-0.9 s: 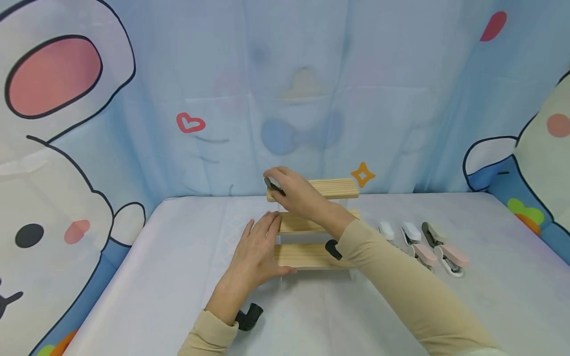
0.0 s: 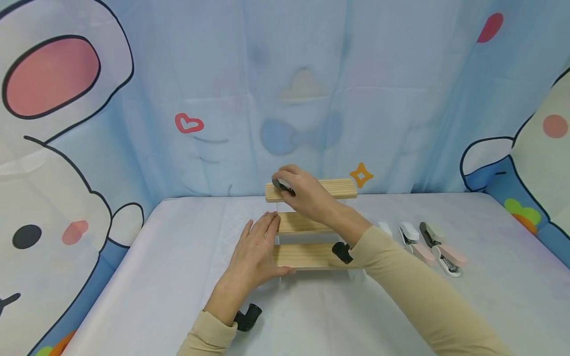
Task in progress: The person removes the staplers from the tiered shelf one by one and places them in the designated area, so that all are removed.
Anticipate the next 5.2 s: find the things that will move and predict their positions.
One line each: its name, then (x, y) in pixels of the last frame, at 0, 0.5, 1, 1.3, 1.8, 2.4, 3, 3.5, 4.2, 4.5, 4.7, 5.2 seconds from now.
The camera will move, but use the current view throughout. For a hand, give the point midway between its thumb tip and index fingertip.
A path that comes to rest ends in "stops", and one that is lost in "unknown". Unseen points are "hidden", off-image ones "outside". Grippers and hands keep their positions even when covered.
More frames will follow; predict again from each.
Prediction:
olive green stapler: (284, 186) (296, 185) (314, 190) (322, 192) (338, 200) (357, 211) (380, 223) (397, 235) (410, 252) (411, 263) (410, 270) (404, 288)
right hand: (292, 186) (304, 184) (321, 188) (329, 190) (344, 197) (361, 209) (385, 220) (398, 230) (409, 246) (413, 257) (412, 265) (406, 286)

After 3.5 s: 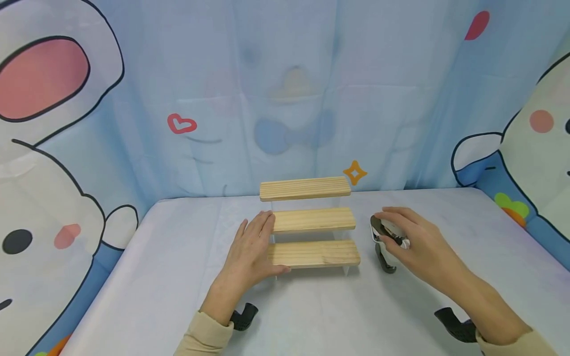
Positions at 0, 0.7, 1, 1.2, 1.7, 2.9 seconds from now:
olive green stapler: (390, 231) (402, 248) (403, 258) (403, 266) (398, 283) (399, 287)
right hand: (391, 227) (402, 242) (406, 252) (404, 260) (400, 281) (402, 286)

